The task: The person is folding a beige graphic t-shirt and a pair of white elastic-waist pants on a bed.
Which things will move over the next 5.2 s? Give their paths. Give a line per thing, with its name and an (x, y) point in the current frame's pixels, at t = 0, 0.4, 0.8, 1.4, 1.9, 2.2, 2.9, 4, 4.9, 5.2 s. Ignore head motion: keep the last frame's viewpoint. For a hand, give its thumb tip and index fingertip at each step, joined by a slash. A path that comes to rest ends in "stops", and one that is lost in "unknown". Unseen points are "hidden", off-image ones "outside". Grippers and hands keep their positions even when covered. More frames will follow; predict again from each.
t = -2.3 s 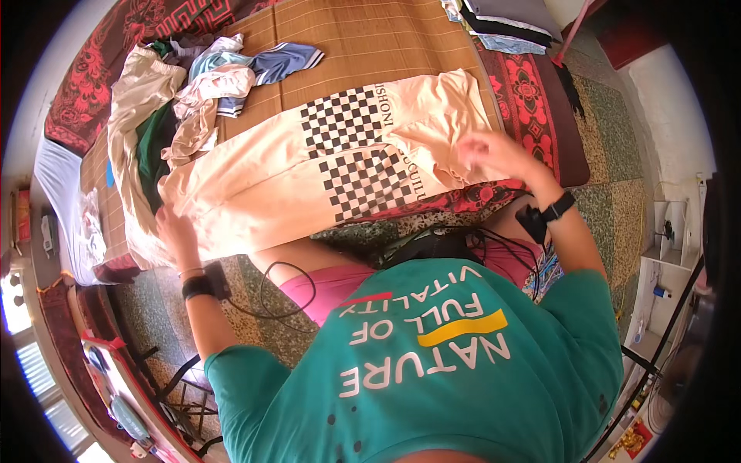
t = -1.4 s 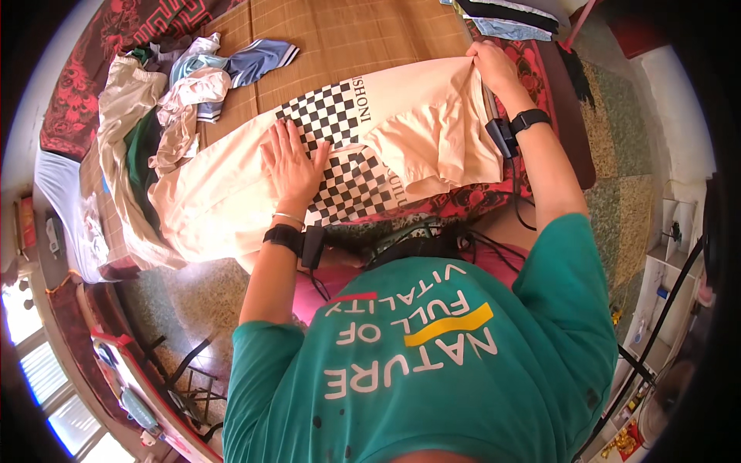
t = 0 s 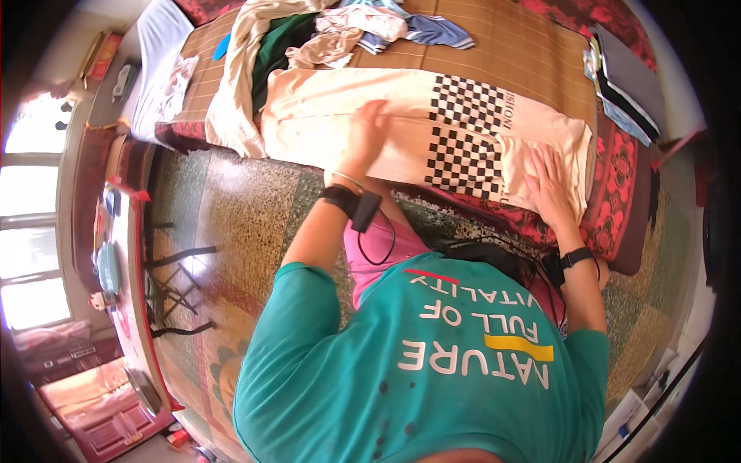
beige graphic t-shirt with checkered print: (426, 130) (415, 123) (418, 131) (408, 124) (405, 123) (403, 123) (404, 127) (417, 126) (408, 126) (410, 124)
left hand: (388, 117)/(384, 104) (273, 89)/(269, 82) (282, 79)/(281, 71) (283, 85)/(280, 81) (270, 70)/(264, 80) (263, 72)/(259, 82) (260, 92)/(255, 96) (269, 144)/(251, 145) (277, 119)/(264, 129) (271, 116)/(263, 124)
right hand: (528, 177)/(533, 152) (503, 140)/(507, 118) unknown

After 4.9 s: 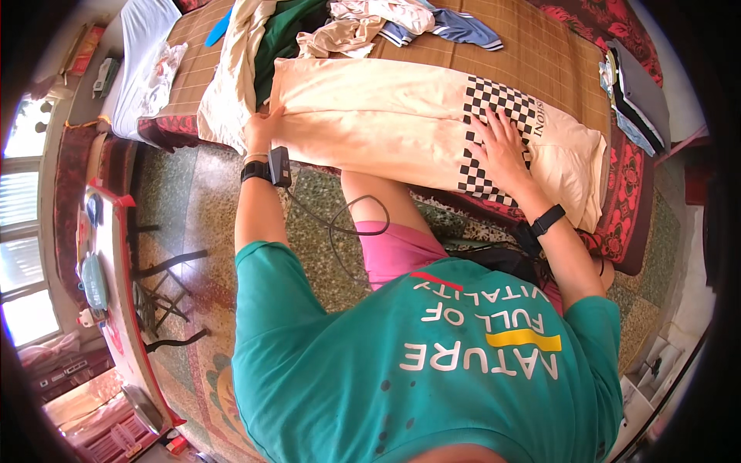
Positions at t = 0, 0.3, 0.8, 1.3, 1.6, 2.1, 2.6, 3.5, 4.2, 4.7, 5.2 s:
beige graphic t-shirt with checkered print: (434, 125) (437, 123) (449, 127) (451, 128) (444, 130) (440, 123) (425, 121) (441, 113) (455, 113) (465, 117) (537, 124)
left hand: (283, 109)/(267, 121) (277, 105)/(265, 115) (448, 103)/(424, 72) (445, 110)/(421, 78) (333, 109)/(313, 96) (280, 106)/(261, 121) (287, 110)/(276, 121) (328, 87)/(332, 89) (387, 136)/(395, 139) (415, 114)/(417, 111) (470, 150)/(468, 135)
right hand: (472, 146)/(475, 118) (481, 145)/(484, 118) (491, 132)/(495, 108) (501, 137)/(511, 109) (505, 139)/(514, 111) (486, 137)/(494, 106) (415, 128)/(415, 99) (319, 76)/(316, 85) (321, 82)/(328, 85) (321, 72)/(317, 79) (614, 106)/(600, 97)

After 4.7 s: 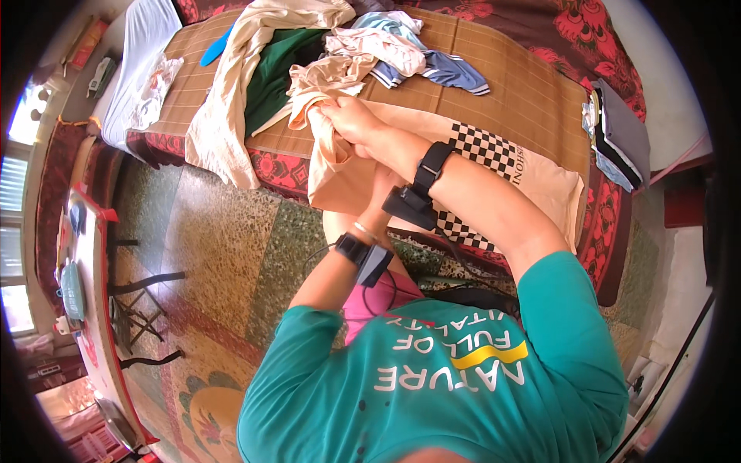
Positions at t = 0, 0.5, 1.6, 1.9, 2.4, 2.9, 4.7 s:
beige graphic t-shirt with checkered print: (452, 162) (520, 170) (493, 193) (499, 195) (498, 198) (495, 196) (481, 184)
left hand: (404, 155)/(406, 152) (453, 192)/(452, 176) (462, 253)/(476, 236) (455, 194)/(450, 188) (441, 126)/(429, 133) (438, 119)/(427, 121) (137, 167)/(131, 171)
right hand: (319, 105)/(314, 112) (598, 155)/(584, 146) (558, 208)/(555, 208) (554, 222)/(555, 222) (555, 234)/(562, 223) (553, 228)/(556, 225) (543, 211)/(552, 194)

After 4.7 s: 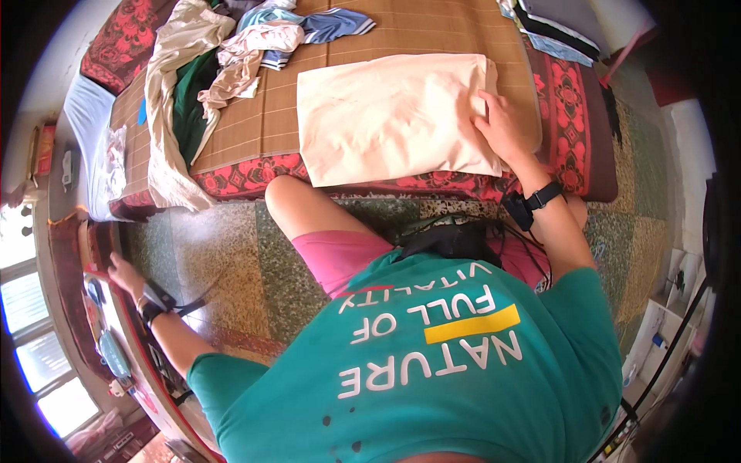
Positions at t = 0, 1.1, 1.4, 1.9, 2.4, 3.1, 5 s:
left hand: (112, 253)/(110, 258) (373, 92)/(356, 70) (321, 73)/(317, 67) (320, 70)/(313, 71) (286, 149)/(273, 144) (295, 160)/(298, 165) (410, 91)/(390, 65)
right hand: (477, 115)/(479, 93) (444, 80)/(448, 58) (432, 93)/(440, 68) (441, 95)/(452, 71) (469, 157)/(471, 129) (503, 162)/(503, 159) (472, 126)/(481, 126)

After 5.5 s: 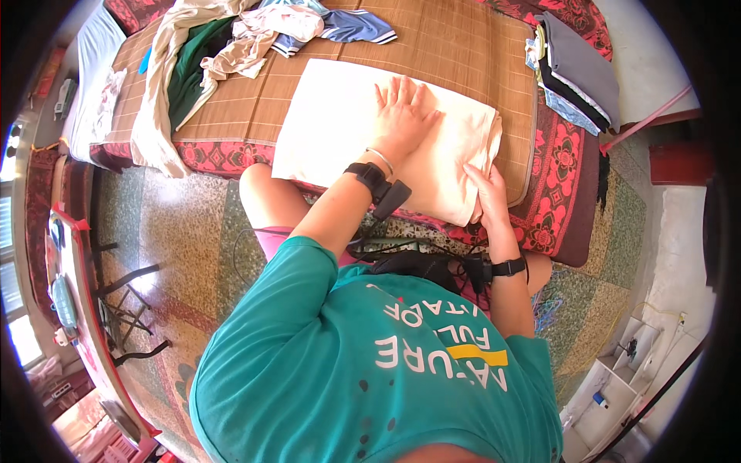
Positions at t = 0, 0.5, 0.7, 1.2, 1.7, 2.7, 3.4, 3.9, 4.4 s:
beige graphic t-shirt with checkered print: (388, 139) (380, 135) (371, 131) (335, 125) (334, 128) (395, 117) (398, 133) stops
left hand: (436, 113)/(421, 83) (439, 103)/(425, 81) (356, 102)/(381, 96) (323, 153)/(357, 138) (328, 163)/(349, 153) (347, 117)/(344, 110) (344, 156)/(331, 155) (389, 118)/(380, 97) (356, 92)/(348, 81)
right hand: (468, 165)/(469, 158) (471, 147)/(466, 129) (426, 109)/(425, 89) (308, 115)/(316, 96) (357, 86)/(367, 72) (452, 124)/(459, 118) (463, 167)/(466, 169) (427, 130)/(439, 110) (427, 136)/(449, 113)

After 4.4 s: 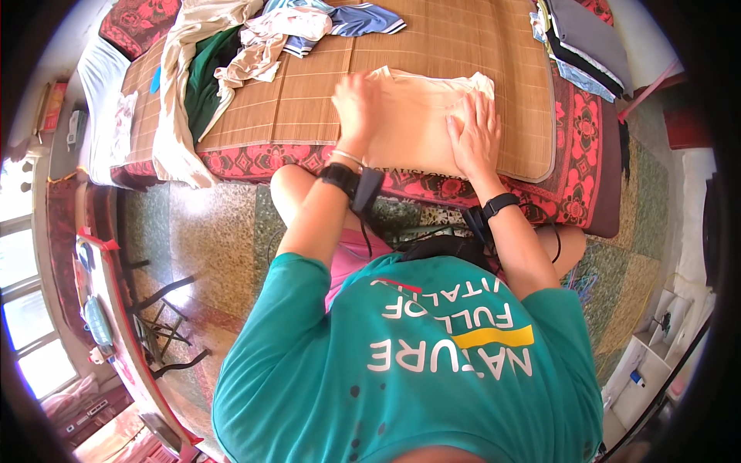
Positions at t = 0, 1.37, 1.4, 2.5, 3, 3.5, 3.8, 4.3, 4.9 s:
beige graphic t-shirt with checkered print: (423, 122) (426, 123) (425, 124) (425, 123) (428, 120) (467, 88) (576, 29) (604, 22) (576, 35)
left hand: (376, 84)/(366, 74) (415, 135)/(392, 99) (412, 134)/(388, 99) (356, 121)/(353, 132) (380, 112)/(374, 118) (411, 55)/(410, 54) outside outside (542, 32)/(524, 24)
right hand: (452, 120)/(469, 95) (452, 133)/(469, 106) (454, 135)/(471, 108) (481, 139)/(493, 133) (471, 113)/(465, 120) (528, 81)/(512, 74) (637, 51)/(617, 40) (643, 43)/(632, 35) (623, 71)/(621, 70)

